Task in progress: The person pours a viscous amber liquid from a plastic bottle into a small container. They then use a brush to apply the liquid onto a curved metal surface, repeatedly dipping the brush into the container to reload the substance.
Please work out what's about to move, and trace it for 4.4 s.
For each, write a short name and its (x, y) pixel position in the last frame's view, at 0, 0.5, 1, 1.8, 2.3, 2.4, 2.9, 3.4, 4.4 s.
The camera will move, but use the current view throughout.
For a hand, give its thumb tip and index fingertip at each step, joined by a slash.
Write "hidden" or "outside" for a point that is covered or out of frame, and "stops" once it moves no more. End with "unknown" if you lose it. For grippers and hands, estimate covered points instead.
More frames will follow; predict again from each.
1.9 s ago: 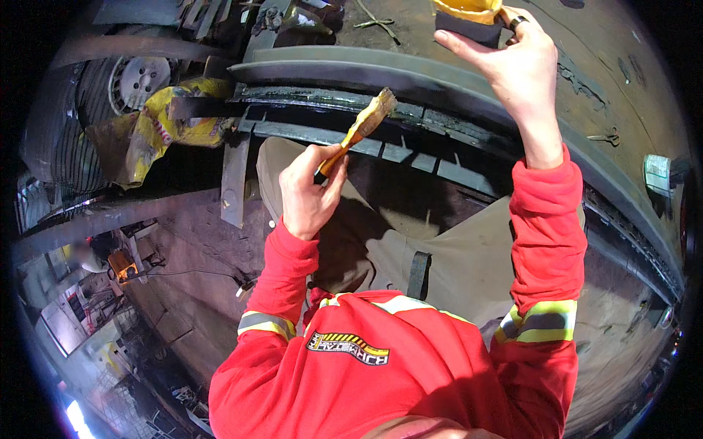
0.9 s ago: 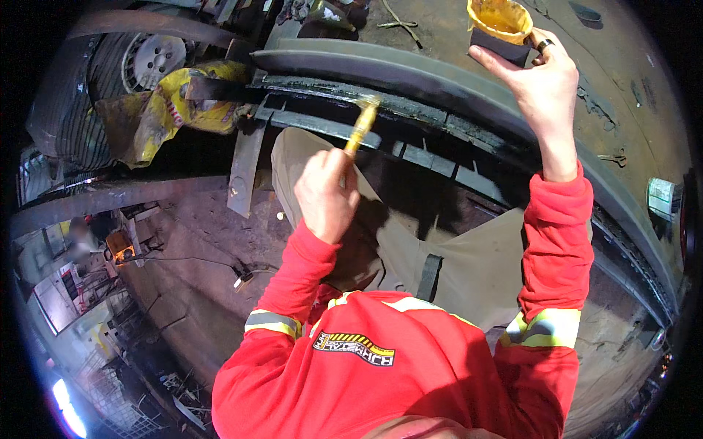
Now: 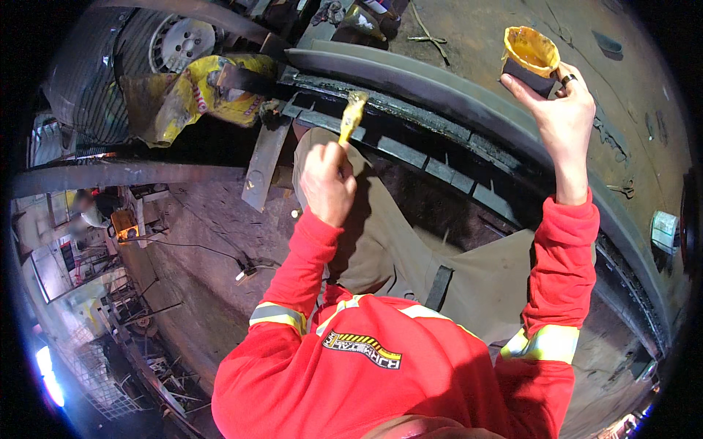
yellow-handled paintbrush: (349, 123) (306, 114) (316, 116) (293, 110) (283, 110) (275, 110) (282, 101) (283, 93) (615, 266)
small yellow and black cup: (529, 61) (535, 63) (529, 67) (526, 68) (528, 70) (528, 69) (520, 68) (492, 81) (603, 248)
left hand: (344, 158)/(344, 152) (302, 134)/(298, 132) (306, 132)/(300, 131) (290, 124)/(286, 125) (278, 122)/(272, 125) (272, 122)/(267, 125) (282, 120)/(278, 121) (266, 121)/(260, 113) (610, 260)/(620, 253)
right hand: (512, 80)/(542, 63) (513, 80)/(542, 64) (511, 84)/(538, 64) (507, 84)/(533, 64) (510, 86)/(534, 68) (510, 87)/(535, 68) (504, 86)/(531, 67) (473, 109)/(502, 72) (587, 263)/(615, 241)

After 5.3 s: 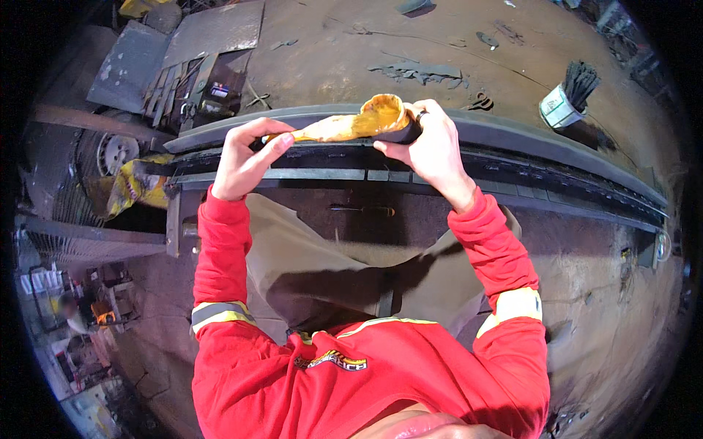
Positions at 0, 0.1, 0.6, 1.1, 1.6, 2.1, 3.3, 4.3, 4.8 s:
yellow-handled paintbrush: (321, 132) (303, 129) (245, 109) (206, 56) (255, 107) (202, 109) (161, 111) (240, 126) (244, 127)
small yellow and black cup: (390, 119) (383, 112) (313, 104) (318, 106) (321, 91) (291, 78) (323, 84) (386, 77) (396, 76)
left hand: (292, 137)/(293, 133) (276, 136)/(278, 132) (223, 121)/(222, 115) (181, 90)/(186, 82) (231, 128)/(233, 122) (187, 136)/(188, 134) (147, 147)/(153, 141) (228, 120)/(224, 115) (242, 118)/(239, 107)
right hand: (383, 145)/(402, 110) (372, 138)/(395, 106) (303, 136)/(325, 97) (308, 133)/(331, 101) (307, 120)/(333, 87) (278, 110)/(296, 78) (308, 110)/(335, 83) (369, 99)/(388, 75) (381, 100)/(399, 71)

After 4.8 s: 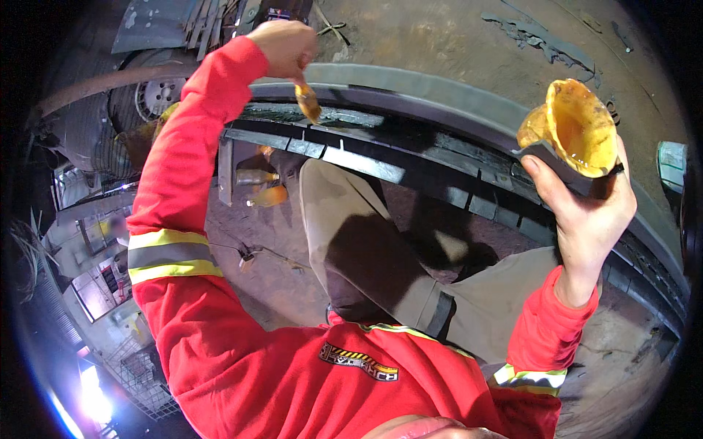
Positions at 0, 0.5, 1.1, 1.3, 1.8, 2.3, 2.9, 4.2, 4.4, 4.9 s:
yellow-handled paintbrush: (304, 95) (332, 105) (398, 124) (334, 104) (349, 120) (465, 126) (481, 138) (340, 109) (367, 114) (317, 107)
small yellow and black cup: (572, 130) (597, 137) (602, 138) (602, 140) (605, 139) (607, 132) (609, 133) (607, 132) (607, 136) (605, 139)
left hand: (301, 82)/(296, 66) (330, 91)/(327, 76) (383, 106)/(375, 90) (335, 89)/(329, 71) (338, 102)/(333, 84) (456, 117)/(445, 101) (467, 130)/(463, 106) (331, 93)/(327, 74) (362, 97)/(361, 79) (310, 97)/(305, 80)
right hand: (536, 159)/(578, 118) (559, 160)/(596, 119) (567, 157)/(600, 116) (564, 156)/(596, 114) (569, 163)/(598, 123) (569, 155)/(600, 116) (569, 155)/(602, 117) (569, 159)/(599, 120) (572, 157)/(600, 119) (579, 161)/(605, 131)

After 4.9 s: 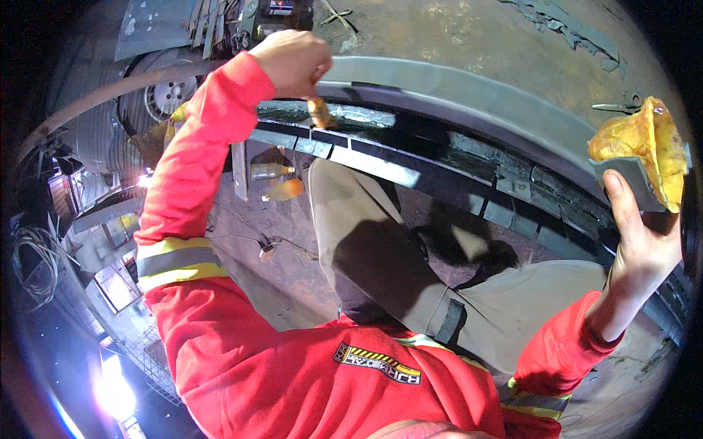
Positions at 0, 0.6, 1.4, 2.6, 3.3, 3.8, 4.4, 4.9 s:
yellow-handled paintbrush: (316, 108) (302, 104) (294, 112) (303, 119) (314, 106) (448, 138) (317, 82) (589, 274)
small yellow and black cup: (641, 155) (637, 150) (632, 151) (637, 150) (648, 156) (664, 174) (620, 158) (590, 157)
left hand: (308, 97)/(301, 79) (284, 98)/(284, 84) (274, 103)/(279, 96) (283, 112)/(285, 99) (301, 100)/(294, 87) (426, 120)/(424, 103) (205, 153)/(155, 118) (543, 257)/(590, 245)
right hand: (611, 178)/(642, 144) (609, 172)/(637, 140) (610, 173)/(635, 142) (604, 171)/(636, 142) (606, 184)/(638, 138) (621, 191)/(657, 148) (592, 187)/(645, 148) (562, 190)/(615, 146)

